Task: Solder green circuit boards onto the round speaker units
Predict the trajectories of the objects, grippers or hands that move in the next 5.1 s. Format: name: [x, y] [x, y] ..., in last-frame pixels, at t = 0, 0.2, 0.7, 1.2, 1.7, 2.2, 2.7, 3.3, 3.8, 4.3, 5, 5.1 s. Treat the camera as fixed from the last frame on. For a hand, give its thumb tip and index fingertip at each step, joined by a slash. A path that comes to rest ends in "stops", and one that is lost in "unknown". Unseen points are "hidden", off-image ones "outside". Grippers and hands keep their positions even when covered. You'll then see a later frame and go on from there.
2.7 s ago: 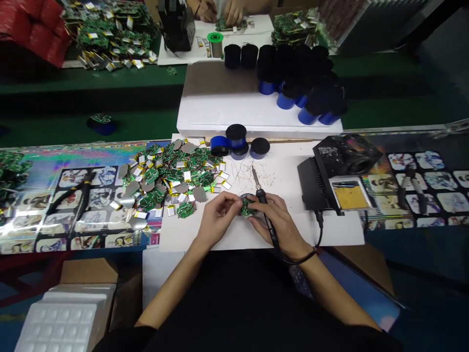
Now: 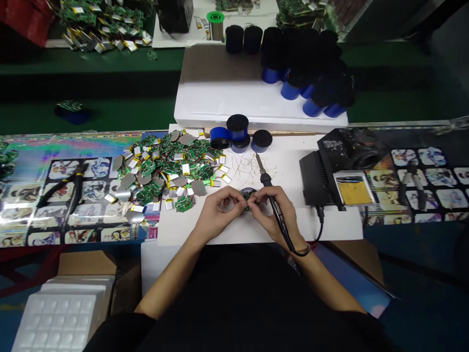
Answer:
black soldering iron: [273, 200] [290, 203] [320, 216] [304, 223] [298, 221] [298, 222] [320, 211] [275, 205] [273, 210] [288, 211] [301, 252] [299, 251]
green circuit board: [248, 204] [251, 202] [252, 202] [251, 203] [251, 202] [251, 201] [251, 203] [255, 199] [253, 196] [258, 195] stops
right hand: [251, 202]/[256, 196] [273, 202]/[270, 198] [303, 208]/[303, 204] [287, 216]/[288, 216] [283, 217]/[284, 216] [282, 218]/[283, 217] [311, 212]/[305, 198] [257, 205]/[255, 195] [258, 206]/[255, 197] [271, 209]/[269, 197] [287, 241]/[288, 238] [285, 240]/[286, 237]

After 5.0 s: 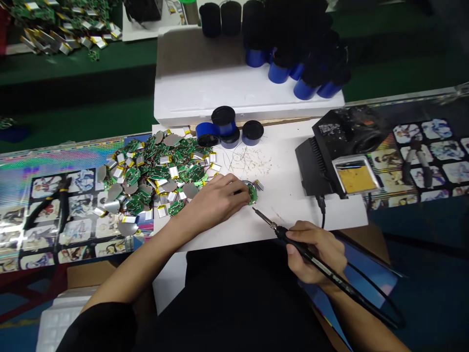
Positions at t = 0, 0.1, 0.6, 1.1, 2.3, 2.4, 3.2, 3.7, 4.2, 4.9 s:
black soldering iron: [303, 250] [301, 250] [298, 247] [297, 248] [312, 219] [314, 217] [239, 130] [258, 151] [277, 213] [277, 198]
green circuit board: [252, 194] [252, 194] [252, 193] [252, 194] [254, 195] [254, 195] [25, 76] [84, 84] [49, 77] [49, 77]
round blue and black speaker unit: [249, 191] [249, 191] [249, 190] [249, 191] [251, 192] [251, 192] [60, 101] [84, 99] [58, 93] [58, 93]
round blue and black speaker unit: [224, 120] [224, 120] [224, 120] [224, 120] [224, 120] [224, 120] [220, 120] [248, 134] [244, 201] [250, 203]
left hand: [249, 200]/[247, 201] [249, 201]/[247, 201] [249, 201]/[247, 200] [250, 200]/[248, 201] [250, 200]/[248, 201] [250, 200]/[248, 201] [138, 133]/[116, 129] [134, 119]/[129, 113] [137, 129]/[124, 125] [240, 184]/[231, 185]
right hand: [287, 239]/[288, 237] [286, 239]/[285, 236] [282, 238]/[281, 234] [281, 238]/[280, 233] [293, 212]/[308, 200] [295, 210]/[309, 196] [227, 128]/[222, 116] [240, 158]/[236, 147] [258, 214]/[255, 207] [240, 201]/[257, 185]

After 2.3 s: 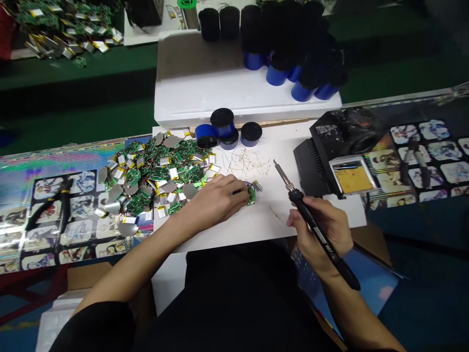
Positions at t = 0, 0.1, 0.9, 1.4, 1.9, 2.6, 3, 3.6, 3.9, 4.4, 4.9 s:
black soldering iron: [309, 219] [311, 217] [238, 132] [256, 152] [275, 213] [274, 198] [306, 193] [290, 204] [296, 202] [296, 207] [278, 214]
green circuit board: [251, 195] [251, 195] [32, 83] [86, 88] [54, 83] stops
round blue and black speaker unit: [248, 192] [249, 192] [64, 105] [86, 103] [61, 97] stops
round blue and black speaker unit: [223, 122] [223, 122] [218, 121] [246, 135] [243, 201] [248, 202] [248, 202] [246, 198] [248, 196] [248, 202] [246, 203]
green circuit board: hidden hidden hidden hidden hidden [242, 186] [273, 190] [266, 197] [270, 194] [269, 199] [256, 208]
left hand: [248, 200]/[247, 201] [248, 201]/[247, 201] [139, 134]/[117, 131] [135, 121]/[129, 115] [137, 131]/[125, 127] [238, 184]/[230, 185] [238, 207]/[232, 178] [248, 211]/[250, 179] [251, 203]/[244, 170] [242, 191]/[240, 191] [244, 190]/[241, 187]
right hand: [291, 212]/[305, 200] [293, 210]/[306, 196] [225, 129]/[221, 118] [238, 158]/[234, 148] [257, 214]/[253, 207] [239, 201]/[254, 185] [268, 202]/[285, 181] [267, 207]/[271, 190] [270, 203]/[277, 186] [269, 209]/[276, 193] [259, 216]/[259, 201]

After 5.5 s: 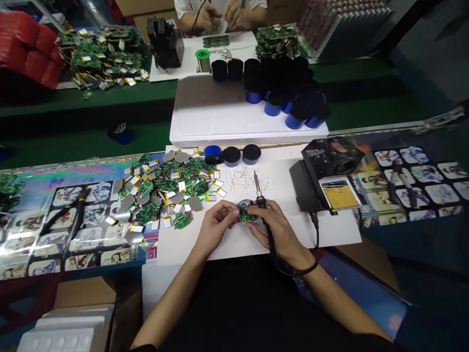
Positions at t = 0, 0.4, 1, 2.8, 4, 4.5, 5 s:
black soldering iron: [267, 223] [267, 221] [270, 210] hidden [293, 225] [293, 225] [310, 223]
left hand: [240, 209]/[237, 213] [240, 208]/[238, 212] [243, 214]/[242, 217] [242, 220]/[245, 224] stops
right hand: [251, 222]/[247, 212] [253, 222]/[247, 213] [248, 213]/[252, 202] unknown

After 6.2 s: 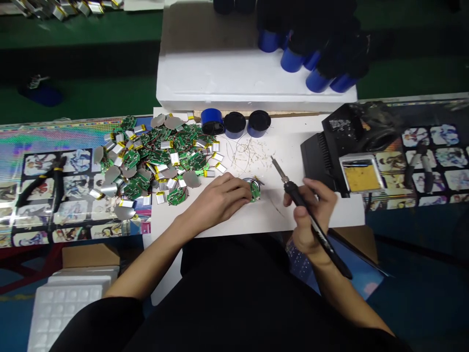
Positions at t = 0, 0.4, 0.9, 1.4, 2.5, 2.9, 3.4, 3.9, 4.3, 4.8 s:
black soldering iron: [304, 209] [313, 239] [304, 237] [303, 238] [316, 242] [310, 209] [275, 141] [277, 153] [271, 214] [285, 210]
round blue and black speaker unit: [252, 188] [254, 187] [253, 188] [252, 189] [252, 189] [251, 190] [244, 191] [97, 64] [107, 77] [96, 73]
green circuit board: [255, 191] [257, 190] [256, 190] [255, 191] [255, 191] [254, 192] [248, 193] [80, 46] [108, 64] [91, 62]
round blue and black speaker unit: [258, 123] [258, 123] [258, 123] [258, 123] [258, 123] [258, 123] [257, 120] [256, 141] [248, 196] [244, 194]
left hand: [250, 200]/[252, 201] [252, 198]/[252, 201] [250, 199]/[251, 201] [252, 199]/[251, 201] [252, 199]/[251, 201] [252, 198]/[251, 201] [247, 205]/[246, 202] [120, 81]/[105, 80] [137, 94]/[132, 87] [169, 118]/[167, 121]
right hand: [292, 205]/[296, 183] [295, 230]/[297, 225] [285, 226]/[285, 224] [285, 226]/[285, 224] [295, 226]/[298, 224] [292, 204]/[298, 188] [264, 142]/[260, 127] [262, 153]/[257, 144] [259, 209]/[252, 207] [265, 209]/[265, 203]

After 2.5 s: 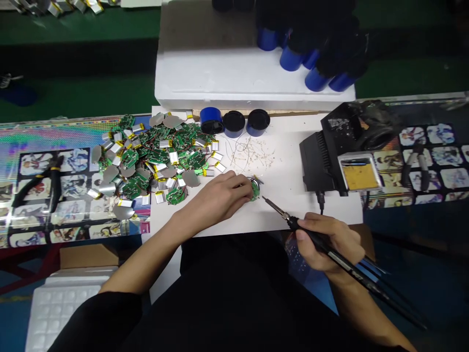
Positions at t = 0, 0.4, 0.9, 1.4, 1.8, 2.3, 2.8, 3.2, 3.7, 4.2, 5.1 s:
black soldering iron: [315, 240] [309, 207] [274, 140] [276, 152] [271, 213] [284, 209] [281, 183] [305, 185] [302, 197] [291, 202] [270, 205]
round blue and black speaker unit: [251, 188] [251, 189] [243, 190] [75, 50] [92, 67] [80, 65] stops
green circuit board: [254, 190] [254, 191] [248, 192] [51, 26] [92, 52] [73, 51] stops
round blue and black speaker unit: [257, 122] [257, 122] [256, 118] [255, 139] [248, 195] [244, 193] [247, 193] [245, 193] [237, 191] [245, 195] [248, 190]
green circuit board: hidden hidden hidden hidden hidden hidden [232, 162] [269, 180] [273, 187] [265, 194] [248, 196]
left hand: [252, 197]/[250, 200] [251, 197]/[250, 200] [246, 204]/[245, 201] [117, 79]/[102, 78] [135, 93]/[130, 86] [167, 117]/[166, 120] [232, 164]/[214, 162] [241, 186]/[236, 180] [255, 202]/[246, 171] [239, 189]/[240, 187] [243, 190]/[243, 191]
right hand: [294, 224]/[297, 222] [291, 203]/[297, 186] [263, 141]/[259, 126] [261, 152]/[256, 143] [259, 208]/[251, 206] [264, 208]/[265, 202] [240, 190]/[259, 171] [261, 194]/[283, 175] [269, 198]/[282, 181] [262, 205]/[272, 188] [249, 204]/[248, 192]

